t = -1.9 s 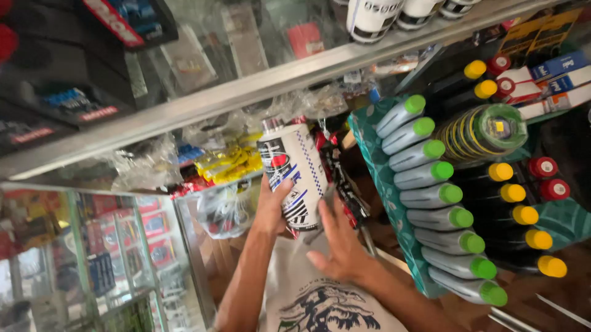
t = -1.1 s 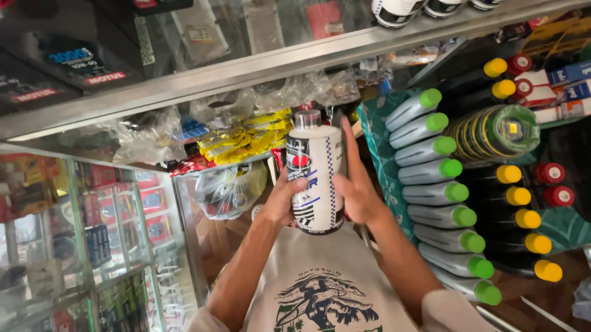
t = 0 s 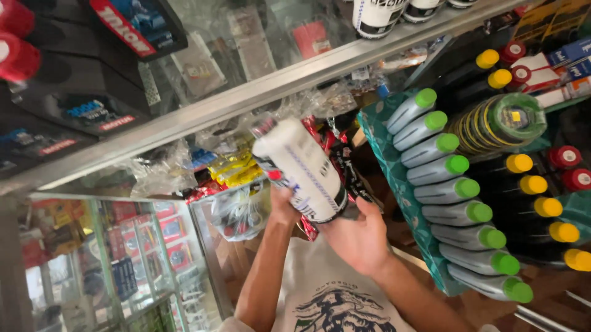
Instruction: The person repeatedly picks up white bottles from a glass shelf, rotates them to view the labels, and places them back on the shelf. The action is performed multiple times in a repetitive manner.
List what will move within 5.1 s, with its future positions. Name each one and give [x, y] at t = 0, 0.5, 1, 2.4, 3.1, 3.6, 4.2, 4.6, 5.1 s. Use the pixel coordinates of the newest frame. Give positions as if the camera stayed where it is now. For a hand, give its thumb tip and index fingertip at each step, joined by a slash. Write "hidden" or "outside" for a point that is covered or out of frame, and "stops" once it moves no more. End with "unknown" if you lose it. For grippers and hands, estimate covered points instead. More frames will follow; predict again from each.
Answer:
white oil bottle with red cap: [299, 171] [309, 181] [287, 166] [306, 175] [307, 182] [379, 136] [347, 108] [354, 73] outside
dark gray wiping cloth: [349, 210] [375, 187] [295, 173] [331, 136] [318, 148] [360, 137] [394, 129] [390, 87] hidden
left hand: [294, 192]/[296, 157] [307, 207]/[301, 157] [307, 183]/[274, 150] [327, 208]/[300, 149] [324, 213]/[309, 161] [387, 165]/[364, 117] [352, 147]/[340, 96] [357, 128]/[346, 67] outside
right hand: [359, 198]/[317, 183] [372, 188]/[360, 177] [264, 202]/[303, 149] [342, 129]/[327, 113] [327, 164]/[309, 132] [392, 178]/[380, 157] [398, 130]/[396, 113] [346, 114]/[374, 44] outside

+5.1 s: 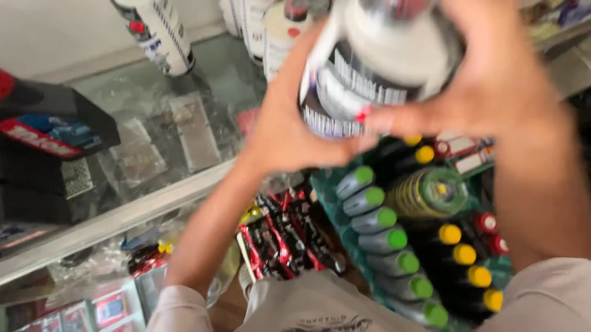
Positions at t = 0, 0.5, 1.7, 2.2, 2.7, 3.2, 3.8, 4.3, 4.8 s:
white oil bottle with red cap: [374, 69] outside [330, 0] [326, 8] [333, 13] stops
white oil bottle with gray cap: hidden outside outside outside outside outside outside [309, 75] [305, 244]
left hand: [363, 139]/[330, 22] outside outside outside [287, 29]/outside [284, 42]/outside [222, 82]/[213, 87] [356, 68]/outside [311, 279]/[287, 223]
right hand: [381, 124]/[390, 26] outside [322, 12]/outside [332, 22]/outside [329, 15]/outside [305, 1]/outside outside unknown

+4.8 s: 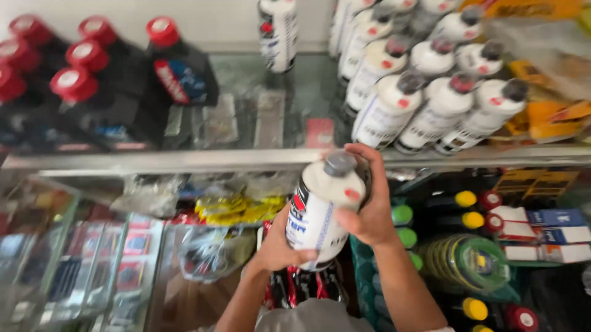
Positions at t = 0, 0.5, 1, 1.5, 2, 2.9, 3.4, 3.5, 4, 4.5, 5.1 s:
white oil bottle with gray cap: [323, 210] [242, 241] [232, 262] [279, 252] [288, 254] [284, 271] [277, 270] [282, 270] [274, 266] [276, 266] [276, 257]
dark gray wiping cloth: [363, 175] [283, 236] [285, 256] hidden hidden [294, 284] [281, 326] [289, 294] [271, 331] outside [273, 320]
left hand: [312, 257]/[313, 204] [246, 262]/[253, 228] [225, 285]/[238, 243] [265, 270]/[276, 248] [261, 263]/[282, 255] [269, 276]/[280, 259] [264, 268]/[276, 257] [266, 268]/[280, 259] [256, 257]/[278, 254] [259, 260]/[283, 256] [266, 248]/[290, 261]
right hand: [333, 218]/[347, 152] [281, 242]/[299, 213] [293, 256]/[289, 230] [246, 329]/[262, 290] outside/[265, 298] [269, 315]/[301, 249] outside/[287, 287] [269, 323]/[297, 254] outside/[275, 300] outside/[256, 309] outside/[270, 284]

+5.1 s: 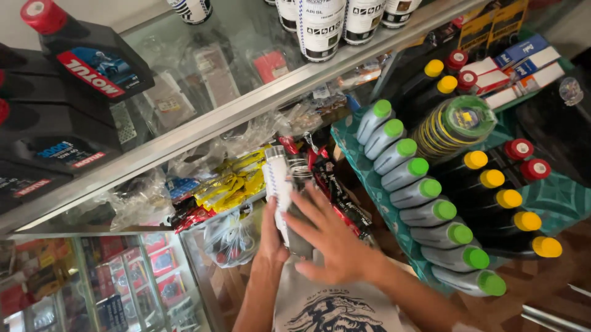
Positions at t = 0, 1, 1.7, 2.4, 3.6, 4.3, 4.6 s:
white oil bottle with gray cap: [280, 194] [293, 185] [301, 187] [323, 216] [344, 189] [265, 131] [264, 135]
dark gray wiping cloth: [300, 235] hidden [317, 174] [313, 171] [371, 161] [324, 124] [314, 175]
left hand: [267, 191]/[294, 195] [305, 208]/[289, 170] [327, 219]/[300, 166] [329, 255]/[328, 199] [361, 216]/[341, 167] [273, 174]/[261, 113] [272, 173]/[263, 124]
right hand: [297, 267]/[284, 208] [350, 209]/[312, 207] [301, 208]/[312, 168] [355, 236]/[291, 189] [365, 171]/[350, 159] [327, 125]/[317, 118] [320, 161]/[317, 166]

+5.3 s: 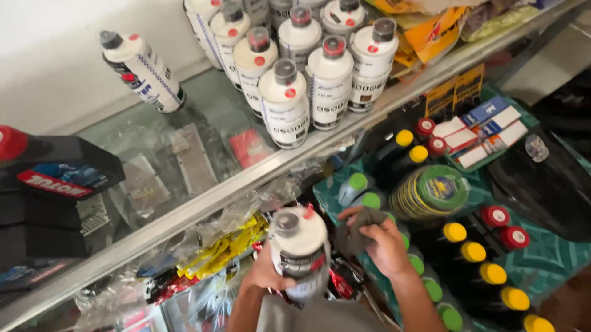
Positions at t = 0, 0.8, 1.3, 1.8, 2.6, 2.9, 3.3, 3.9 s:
white oil bottle with gray cap: [299, 249] [283, 207] [261, 127] outside outside outside outside [280, 8]
left hand: [291, 280]/[290, 224] [226, 212]/[261, 156] [274, 164]/[217, 93] outside [271, 3]/outside [264, 8]/outside outside/[266, 0] outside
right hand: [361, 233]/[349, 226] [261, 245]/[249, 159] [237, 170]/[229, 72] outside outside [264, 10]/outside outside outside

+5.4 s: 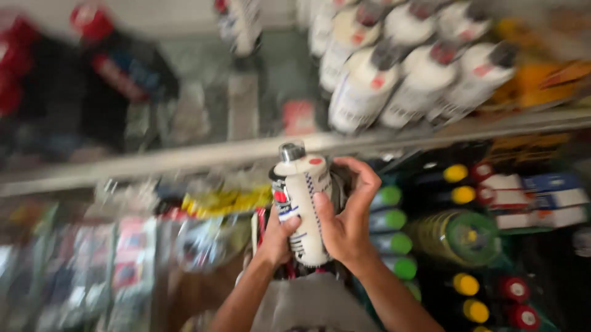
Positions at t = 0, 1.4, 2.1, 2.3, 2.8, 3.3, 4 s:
white oil bottle with gray cap: [304, 205] [250, 231] [272, 252] [283, 229] [277, 215] [287, 246] [294, 256]
dark gray wiping cloth: [340, 184] hidden hidden hidden [299, 222] [309, 244] hidden
left hand: [301, 216]/[294, 203] [240, 247]/[243, 227] [258, 244]/[276, 243] [263, 241]/[282, 244] [274, 240]/[284, 236] [261, 239]/[286, 243] [267, 244]/[291, 246]
right hand: [320, 195]/[349, 164] [201, 323]/[223, 251] [259, 313]/[291, 247] [242, 301]/[269, 247] [247, 282]/[276, 233] [286, 264]/[318, 208] [292, 256]/[305, 217]

